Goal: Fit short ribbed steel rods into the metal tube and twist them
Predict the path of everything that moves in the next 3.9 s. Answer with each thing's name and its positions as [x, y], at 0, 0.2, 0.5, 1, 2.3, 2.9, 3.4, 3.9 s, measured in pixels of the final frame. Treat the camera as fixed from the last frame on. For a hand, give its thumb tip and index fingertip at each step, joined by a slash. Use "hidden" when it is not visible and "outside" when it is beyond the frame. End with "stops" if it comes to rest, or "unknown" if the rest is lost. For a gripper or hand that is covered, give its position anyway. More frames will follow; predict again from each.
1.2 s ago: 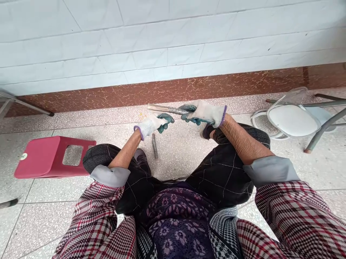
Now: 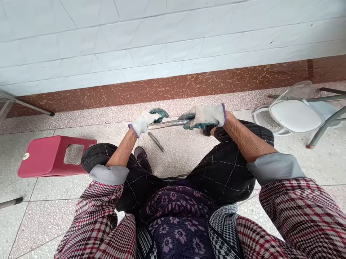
long wire-wrapped rod: hidden hidden [166, 108] [163, 105] [166, 106] [177, 122] [175, 116] [173, 107]
short ribbed steel rod: [160, 139] [161, 138] [160, 139] [153, 143] [150, 145] [153, 144] stops

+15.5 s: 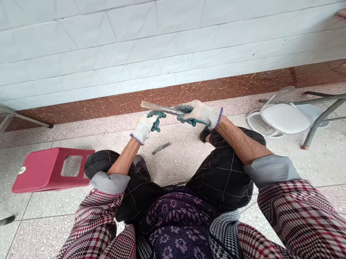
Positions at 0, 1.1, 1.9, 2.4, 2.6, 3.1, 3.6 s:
long wire-wrapped rod: hidden [167, 108] [164, 112] [167, 115] [167, 115] [169, 115] [171, 120]
left hand: [160, 117]/[164, 118] [160, 121]/[162, 113] [157, 115]/[152, 120] [160, 117]/[157, 122] [160, 121]/[161, 123] [159, 127]/[161, 128] [150, 117]/[150, 116]

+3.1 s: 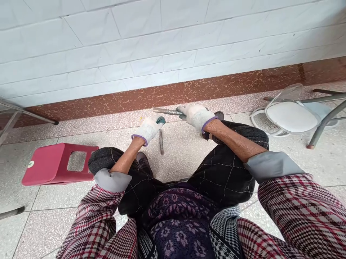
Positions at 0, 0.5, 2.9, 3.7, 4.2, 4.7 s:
long wire-wrapped rod: [172, 112] [173, 117] [174, 120] [176, 115] [178, 113] hidden
left hand: [162, 124]/[163, 125] [153, 114]/[152, 113] unknown
right hand: [182, 118]/[179, 113] [183, 125]/[179, 122] [186, 126]/[179, 124] unknown

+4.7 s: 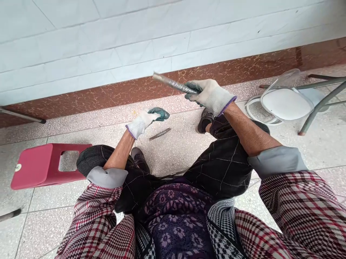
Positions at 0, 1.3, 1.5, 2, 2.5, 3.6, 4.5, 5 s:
long wire-wrapped rod: hidden [182, 49] [178, 56] [173, 73] [188, 54] [163, 69] [161, 86] [165, 99]
short ribbed steel rod: [160, 134] [145, 134] [154, 133] [162, 151] [154, 163] [156, 153] stops
thin metal wire: hidden [144, 81] [138, 81] [135, 95] [145, 90] hidden hidden hidden
left hand: [165, 117]/[167, 117] [133, 95]/[131, 93] [119, 89]/[125, 94] [104, 113]/[110, 122] [117, 111]/[121, 113] [162, 126]/[157, 104] [156, 101]/[159, 97] [149, 110]/[153, 109]

